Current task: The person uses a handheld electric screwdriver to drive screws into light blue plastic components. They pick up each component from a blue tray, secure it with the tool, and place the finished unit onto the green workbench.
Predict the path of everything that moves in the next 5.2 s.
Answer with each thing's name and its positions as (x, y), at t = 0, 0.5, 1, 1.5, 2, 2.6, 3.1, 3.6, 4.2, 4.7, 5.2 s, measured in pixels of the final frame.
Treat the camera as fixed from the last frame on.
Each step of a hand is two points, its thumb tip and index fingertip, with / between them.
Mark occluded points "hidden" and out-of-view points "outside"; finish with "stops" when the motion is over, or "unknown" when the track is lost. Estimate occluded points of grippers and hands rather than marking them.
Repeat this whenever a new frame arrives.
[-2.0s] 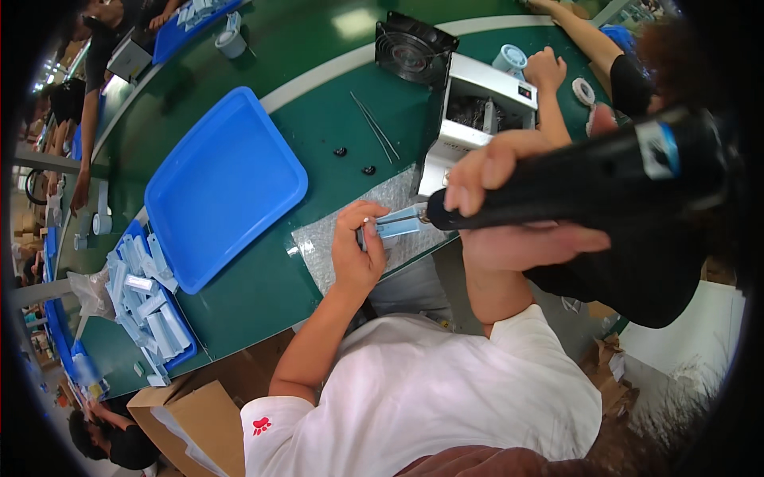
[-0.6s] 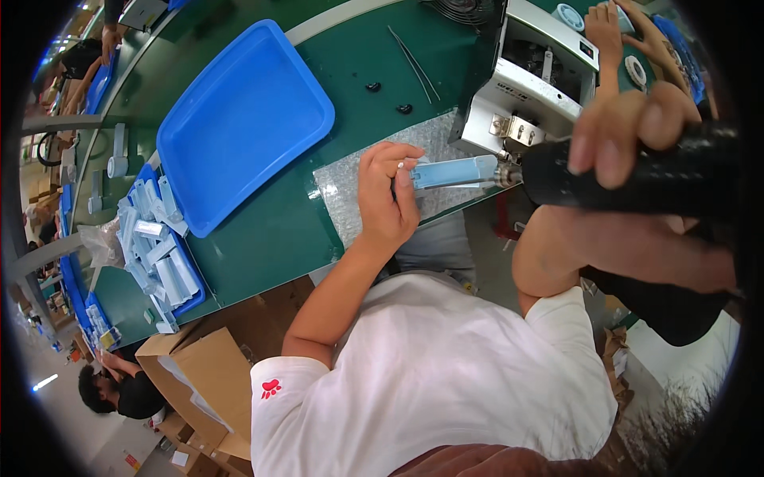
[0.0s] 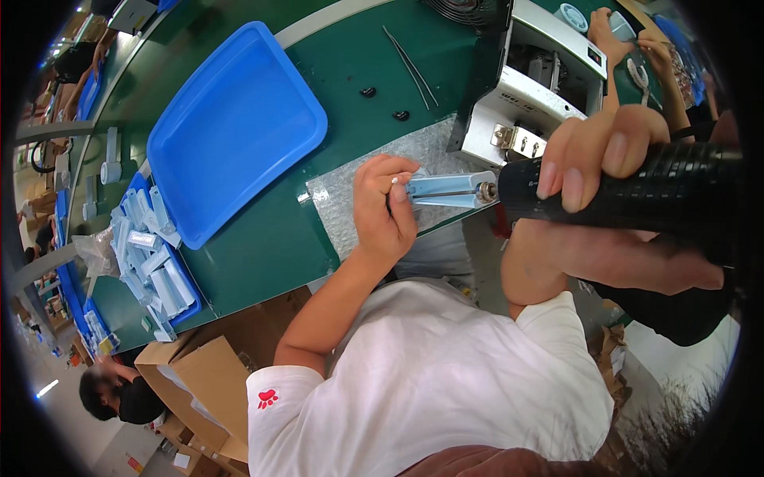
black electric screwdriver: (621, 188) (670, 161) (718, 177) (685, 148) (675, 200) (630, 177) (642, 200) (675, 151) (700, 92) (681, 91) (693, 92)
light blue plastic fan housing: (439, 191) (418, 182) (420, 175) (417, 190) (445, 183) (444, 183) (467, 175) (391, 112) outside outside outside
light blue plastic fan housing: (111, 162) (111, 162) (111, 162) (111, 162) (111, 162) (111, 162) (111, 162) (111, 162) (111, 162) (111, 162) (125, 119)
left hand: (398, 182)/(404, 178) (397, 178)/(401, 175) (396, 179)/(399, 173) (398, 184)/(408, 174) (402, 179)/(413, 172) (402, 179)/(413, 168) (411, 179)/(419, 169) (340, 109)/(343, 113) outside (324, 248)/(380, 175) (137, 126)/(117, 110)

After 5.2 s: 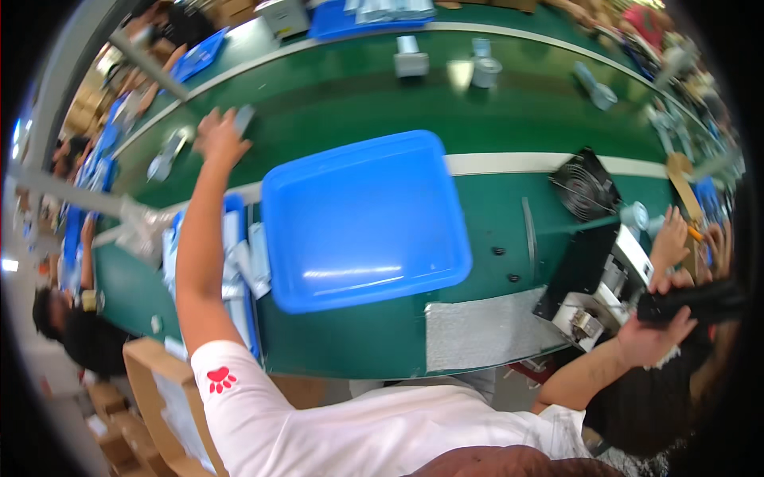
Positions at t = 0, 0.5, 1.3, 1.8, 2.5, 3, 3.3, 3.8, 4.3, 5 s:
black electric screwdriver: (692, 303) (697, 331) (667, 375) (648, 354) (673, 352) (687, 359) (681, 342) (653, 355) (643, 352) (692, 366)
light blue plastic fan housing: (239, 124) (235, 106) (512, 330) (510, 340) (495, 331) (507, 317) (510, 323) (517, 331) (518, 339) (496, 322)
left hand: (249, 140)/(236, 110) (223, 109)/(227, 114) (495, 334)/(503, 325) (497, 339)/(504, 329) (489, 334)/(494, 325) (487, 325)/(494, 315) (490, 330)/(498, 321) (498, 336)/(506, 327) (499, 338)/(506, 327) (488, 329)/(496, 319)

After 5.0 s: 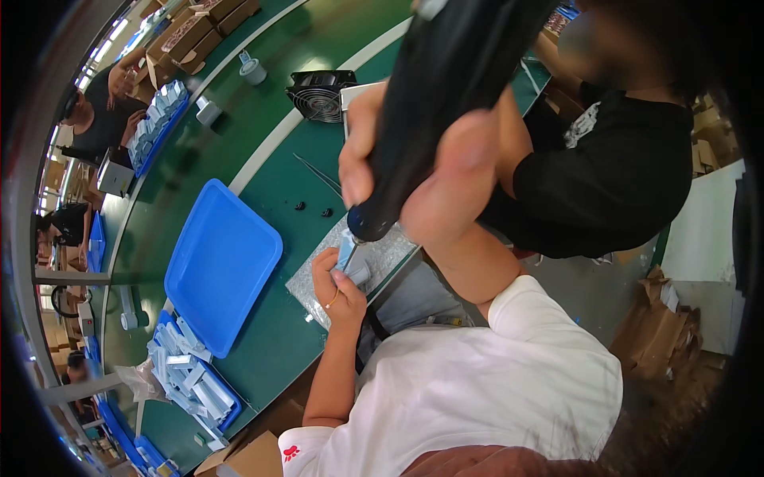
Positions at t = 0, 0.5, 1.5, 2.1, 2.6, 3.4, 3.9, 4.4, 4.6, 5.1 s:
black electric screwdriver: (436, 95) (420, 102) (445, 136) (413, 143) (432, 141) outside (367, 86) (376, 59) (408, 57) (467, 22)
light blue plastic fan housing: (349, 256) (357, 249) (368, 247) (378, 258) (377, 263) (339, 252) (356, 240) (270, 218) (260, 205) (178, 143)
left hand: (340, 268)/(343, 255) (340, 265)/(343, 251) (349, 266)/(349, 252) (356, 266)/(355, 254) (357, 270)/(356, 256) (327, 266)/(329, 254) (346, 248)/(328, 235) (260, 229)/(276, 219) (246, 216)/(256, 206) (188, 141)/(174, 152)
right hand: (492, 115)/(365, 97) (436, 57)/outside (587, 171)/(409, 81) (531, 187)/(384, 125) (457, 194)/(380, 149) (362, 34)/outside (345, 16)/outside (352, 143)/(415, 40) (387, 127)/(432, 38) (401, 130)/(435, 55)

